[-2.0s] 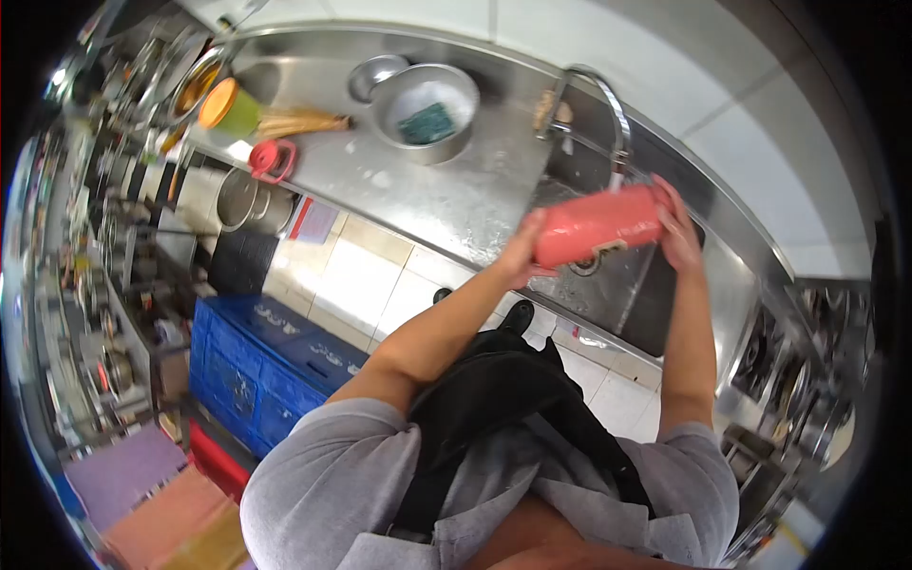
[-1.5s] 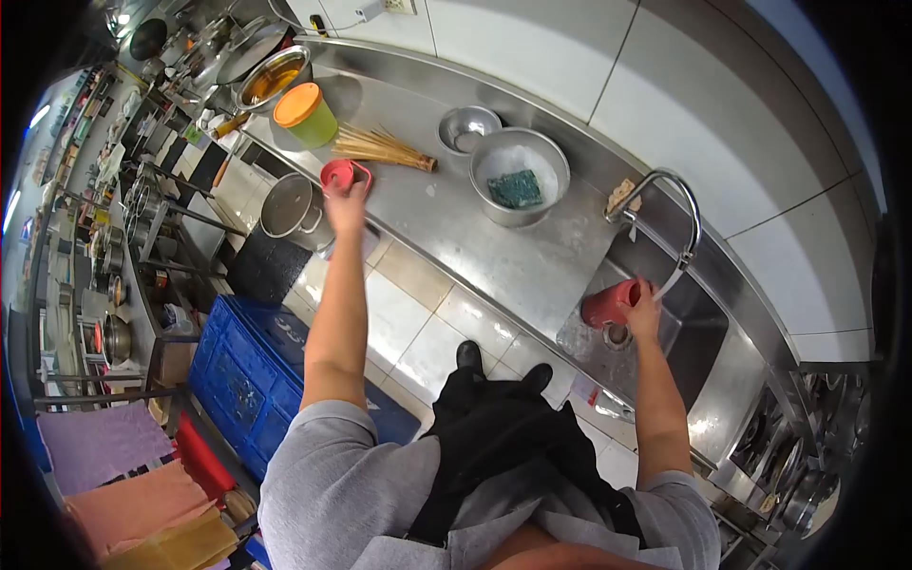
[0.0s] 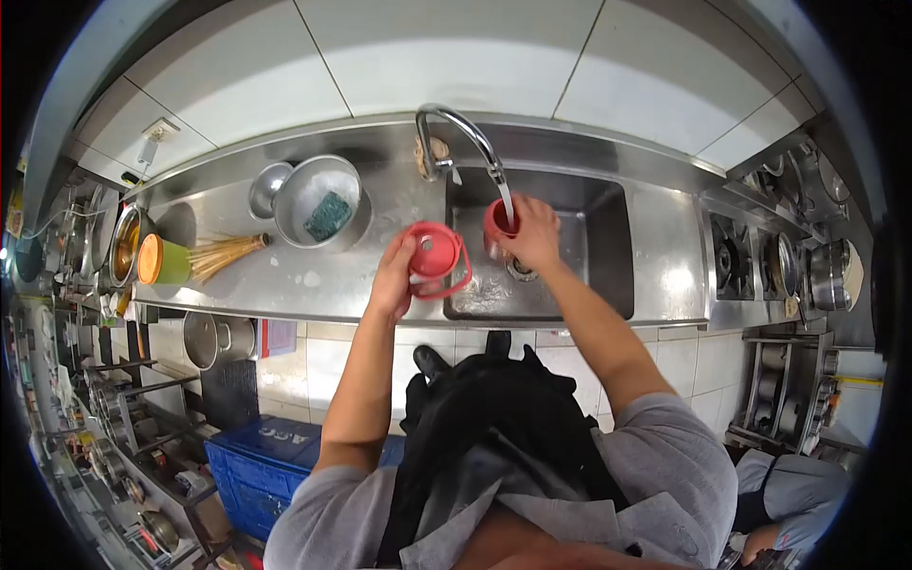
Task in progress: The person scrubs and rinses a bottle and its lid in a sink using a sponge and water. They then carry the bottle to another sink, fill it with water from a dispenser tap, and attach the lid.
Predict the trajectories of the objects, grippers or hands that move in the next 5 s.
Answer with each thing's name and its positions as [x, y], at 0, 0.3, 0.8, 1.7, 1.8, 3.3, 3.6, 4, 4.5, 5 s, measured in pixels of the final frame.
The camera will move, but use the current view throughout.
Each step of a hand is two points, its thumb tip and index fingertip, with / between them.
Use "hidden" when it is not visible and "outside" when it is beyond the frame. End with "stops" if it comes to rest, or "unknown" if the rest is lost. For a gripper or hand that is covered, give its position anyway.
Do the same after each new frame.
pink water bottle: [499, 228] [549, 231] [562, 280] [692, 215] [690, 223] stops
pink bottle lid with handle: [435, 256] [461, 232] [520, 231] [532, 240] [537, 238] [546, 241] [507, 236] [507, 238] [509, 243] [497, 243]
left hand: [409, 236]/[420, 230] [436, 214]/[440, 211] [502, 213]/[507, 212] [504, 212]/[524, 217] [511, 207]/[527, 212] [512, 236]/[504, 228] [474, 228]/[469, 223] [479, 238]/[465, 221] [489, 226]/[465, 215] [515, 246]/[490, 224]
right hand: [501, 235]/[516, 195] [585, 218]/[600, 197] [590, 252]/[567, 246] [716, 206]/[737, 199] [702, 204]/[734, 195] [576, 233]/[548, 223] [540, 221]/[512, 217] [537, 222]/[510, 219] [537, 225]/[512, 225] [497, 209]/[499, 215]

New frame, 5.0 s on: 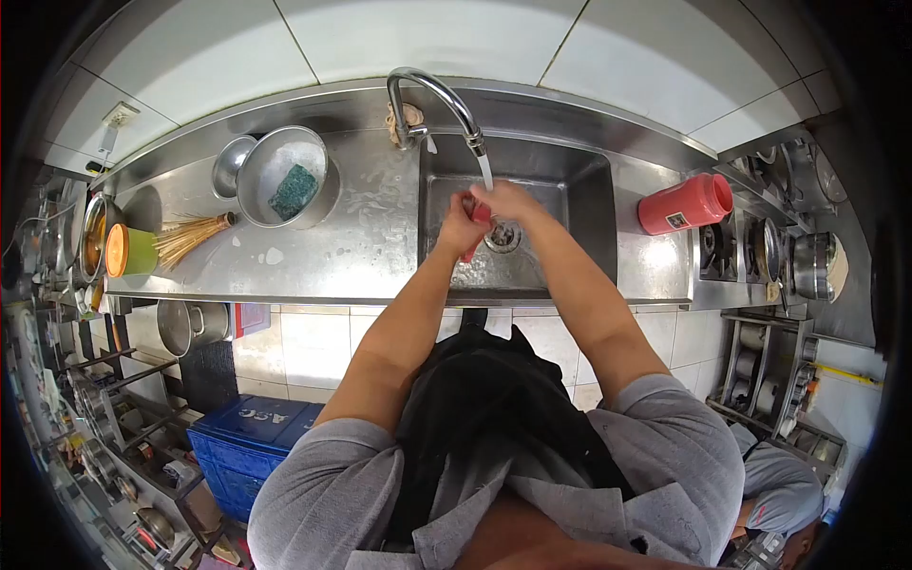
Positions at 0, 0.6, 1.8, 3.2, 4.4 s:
pink water bottle: [684, 205] [684, 205] [607, 209] hidden [216, 418]
pink bottle lid with handle: [475, 218] [475, 232] [311, 379] [190, 425] [122, 343]
left hand: [493, 219]/[467, 195] [490, 241]/[462, 214] [335, 390]/[292, 360] [190, 419]/[176, 411] [127, 334]/[119, 315]
right hand: [475, 180]/[477, 187] [426, 153]/[423, 155] [675, 195]/[651, 182] [349, 376]/[366, 358] [200, 400]/[208, 382]

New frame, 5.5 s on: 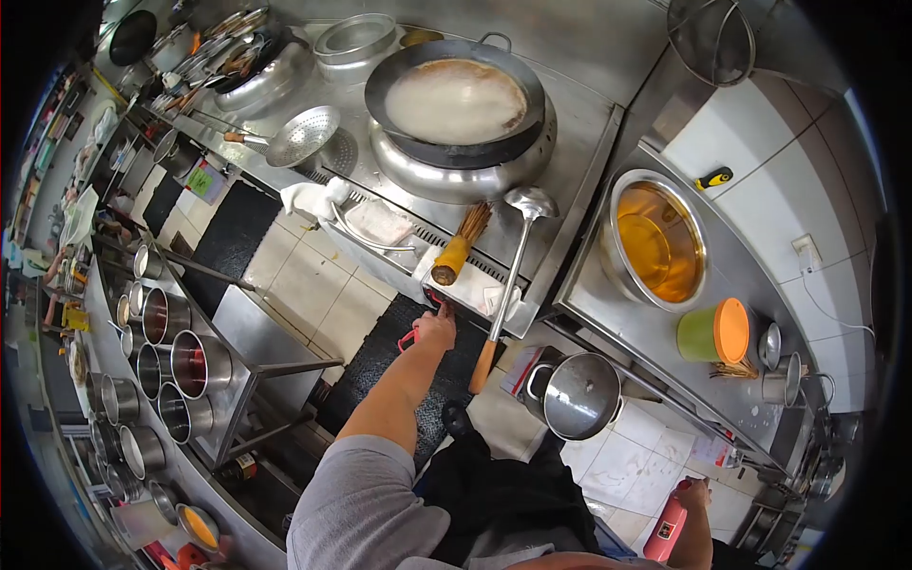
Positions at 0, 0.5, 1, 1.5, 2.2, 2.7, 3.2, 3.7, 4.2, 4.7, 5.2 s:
pink water bottle: [667, 526] [668, 531] [695, 503] [723, 524] outside outside outside outside outside hidden hidden
pink bottle lid with handle: [409, 338] [413, 337] [407, 403] [616, 479] [770, 494] [751, 560] outside outside outside hidden hidden
left hand: [446, 341]/[448, 306] [450, 341]/[448, 305] [411, 414]/[427, 377] [672, 466]/[666, 448] [768, 497]/[766, 499] [752, 562]/[746, 566] outside outside outside unknown
right hand: [674, 499]/[689, 480] [673, 507]/[689, 489] [720, 492]/[728, 487] [731, 537]/[732, 524] outside outside outside outside outside unknown

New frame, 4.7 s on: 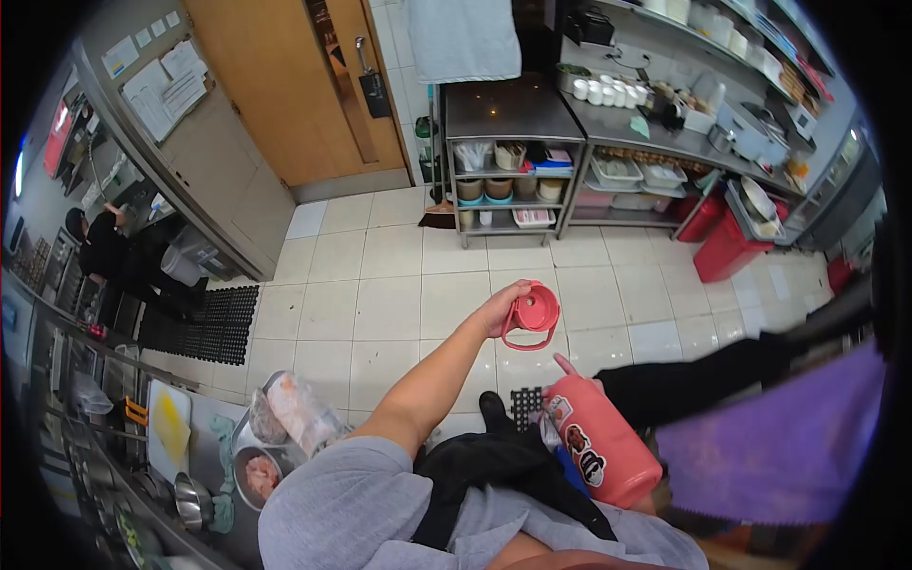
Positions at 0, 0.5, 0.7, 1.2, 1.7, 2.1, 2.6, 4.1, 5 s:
pink water bottle: [600, 439] [481, 220] [462, 173] [435, 151] [412, 123] [400, 138] [402, 141] [378, 130] [357, 93]
pink bottle lid with handle: [533, 312] [404, 196] [398, 177] [399, 139] [394, 111] [400, 128] [398, 130] [373, 121] [357, 88]
wooden door with narrow window: [306, 93] [306, 93] [306, 93] [306, 93] [319, 58] [314, 55] [257, 86] [227, 99] [218, 127]
left hand: [526, 287]/[538, 286] [385, 192]/[403, 185] [383, 173]/[398, 169] [369, 163]/[376, 161] [365, 48]/[362, 47] [355, 56]/[351, 57] [280, 108]/[279, 109] [335, 146]/[336, 142] [243, 144]/[238, 143]
right hand: [572, 387]/[563, 356] [429, 194]/[417, 205] [419, 168]/[413, 174] [409, 136]/[409, 145] [402, 112]/[403, 115] [400, 132]/[407, 125] [401, 135]/[405, 127] [375, 127]/[377, 119] [357, 92]/[359, 86]

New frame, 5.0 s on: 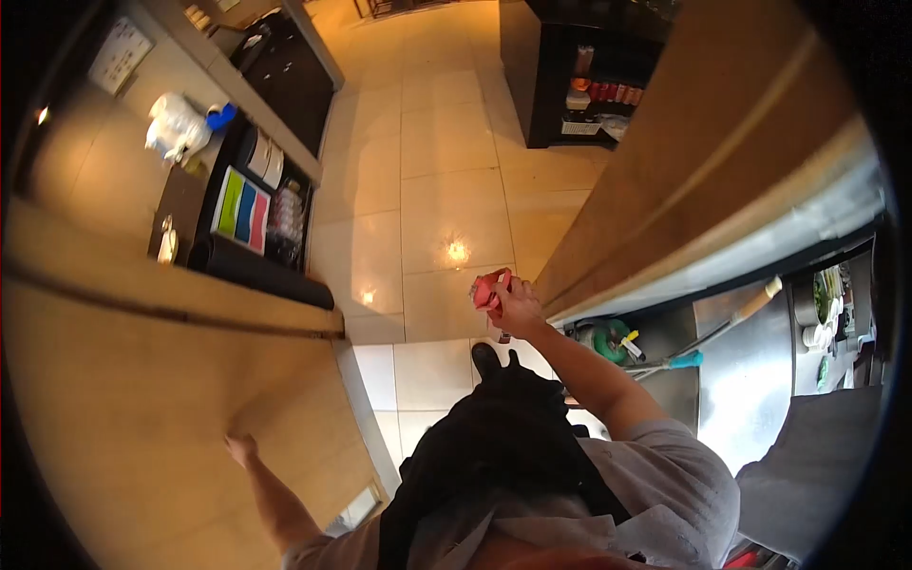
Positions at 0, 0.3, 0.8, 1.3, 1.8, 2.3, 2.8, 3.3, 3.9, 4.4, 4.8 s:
pink water bottle: [500, 325] [487, 255] [532, 181] [609, 103] [671, 87] [724, 88] [772, 119] [787, 109] [785, 83] stops
pink bottle lid with handle: [489, 291] [479, 218] [532, 145] [611, 75] [678, 63] [725, 68] [757, 91] [742, 57] [773, 77] [778, 87] [787, 102]
wooden door with narrow window: [178, 435] [194, 371] hidden hidden hidden hidden hidden hidden hidden hidden hidden
left hand: [246, 433]/[231, 423] [334, 390]/[328, 386] [344, 138]/[346, 135] [489, 80]/[497, 79] [639, 57]/[654, 56] [709, 75]/[718, 68] [754, 92]/[758, 91] [744, 54]/[738, 54] [774, 75]/[769, 75] [781, 85]/[772, 83] [790, 100]/[781, 98]
right hand: [495, 313]/[496, 286] [481, 241]/[485, 215] [529, 163]/[540, 147] [613, 88]/[621, 77] [684, 73]/[691, 67] [730, 78]/[732, 71] [782, 114]/[789, 113] [803, 105]/[802, 105] [803, 91]/[799, 87] [785, 78]/[784, 74] [768, 58]/[765, 57]

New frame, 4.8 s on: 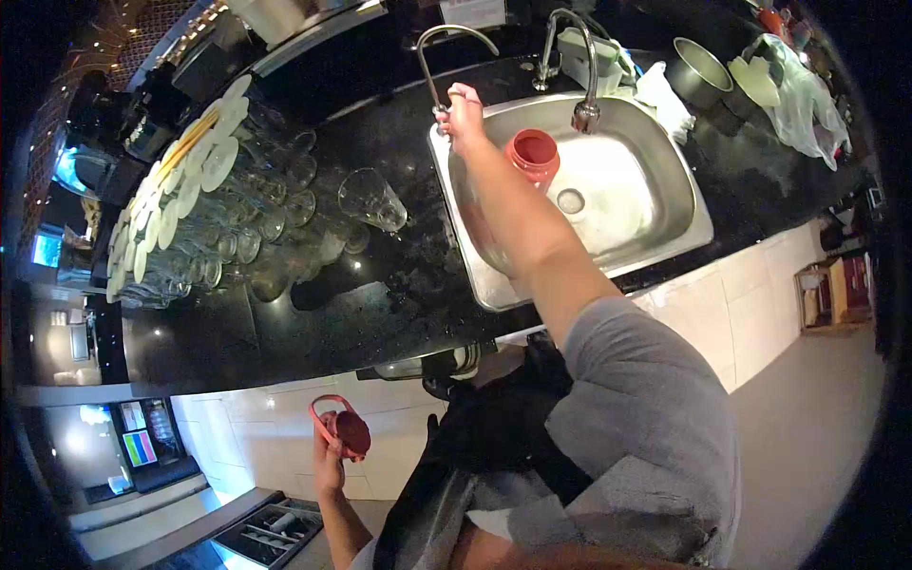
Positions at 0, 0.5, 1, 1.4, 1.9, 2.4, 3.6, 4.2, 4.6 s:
pink water bottle: [532, 162] [532, 162] [532, 162] [529, 181] [544, 164] [541, 159] [532, 156] stops
pink bottle lid with handle: [345, 430] [376, 438] [403, 432] [414, 435] [421, 425] [427, 409] [397, 368] [362, 331] [358, 389]
chrome swivel faucet with spray head: [577, 24] [577, 24] [596, 26] [586, 27] stops
left hand: [335, 441]/[328, 416] [366, 454]/[352, 426] [397, 454]/[380, 415] [407, 457]/[387, 423] [404, 442]/[398, 412] [407, 429]/[406, 394] [379, 387]/[373, 353] [333, 341]/[342, 327] [324, 403]/[338, 375]
right hand: [449, 89]/[451, 87] [467, 201]/[464, 189] [610, 90]/[618, 73] [514, 146]/[528, 102] [530, 130]/[551, 75] [551, 125]/[571, 83] [528, 151]/[550, 91] [622, 203]/[622, 177] [634, 211]/[638, 202]

